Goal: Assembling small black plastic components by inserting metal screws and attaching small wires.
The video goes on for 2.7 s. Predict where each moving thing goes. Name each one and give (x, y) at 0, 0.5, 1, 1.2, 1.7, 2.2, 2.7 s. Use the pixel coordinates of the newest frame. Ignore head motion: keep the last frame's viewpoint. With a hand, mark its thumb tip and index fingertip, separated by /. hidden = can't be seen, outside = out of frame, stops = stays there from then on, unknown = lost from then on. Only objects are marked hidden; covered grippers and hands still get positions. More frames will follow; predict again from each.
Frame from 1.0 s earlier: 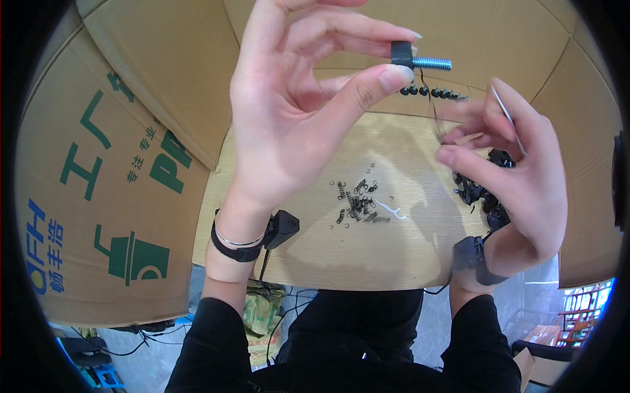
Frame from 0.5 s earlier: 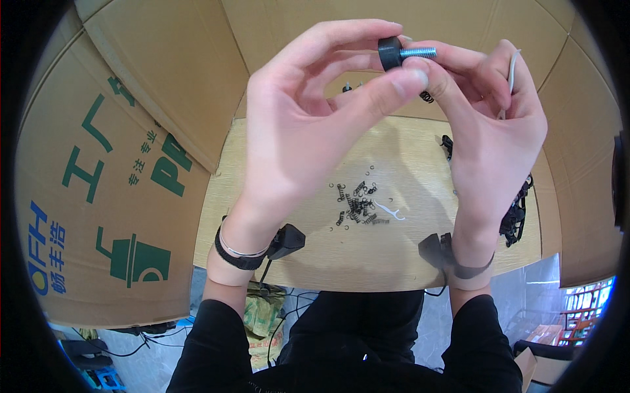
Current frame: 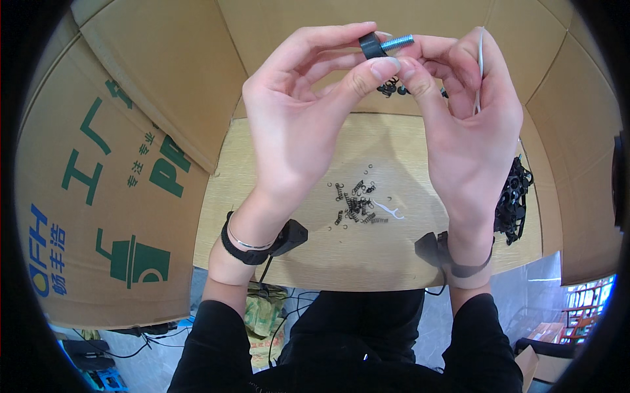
black round foot with metal screw: (378, 45) (313, 62) (324, 82) (337, 86) (345, 92) stops
thin black strand: (381, 152) (370, 164) (374, 175) stops
white plastic pick: (480, 61) (404, 116) (428, 171) (443, 160) (474, 137) (497, 118) (433, 177)
left hand: (379, 66)/(366, 26) (320, 68)/(317, 61) (326, 89)/(322, 76) (342, 82)/(339, 71) (325, 99)/(312, 142) (400, 164)/(404, 167) (424, 174)/(426, 169)
right hand: (407, 66)/(449, 78) (386, 150)/(406, 144) (422, 189)/(430, 182) (500, 191)/(504, 185) (471, 161)/(475, 157) (481, 129)/(487, 123) (423, 201)/(438, 181)

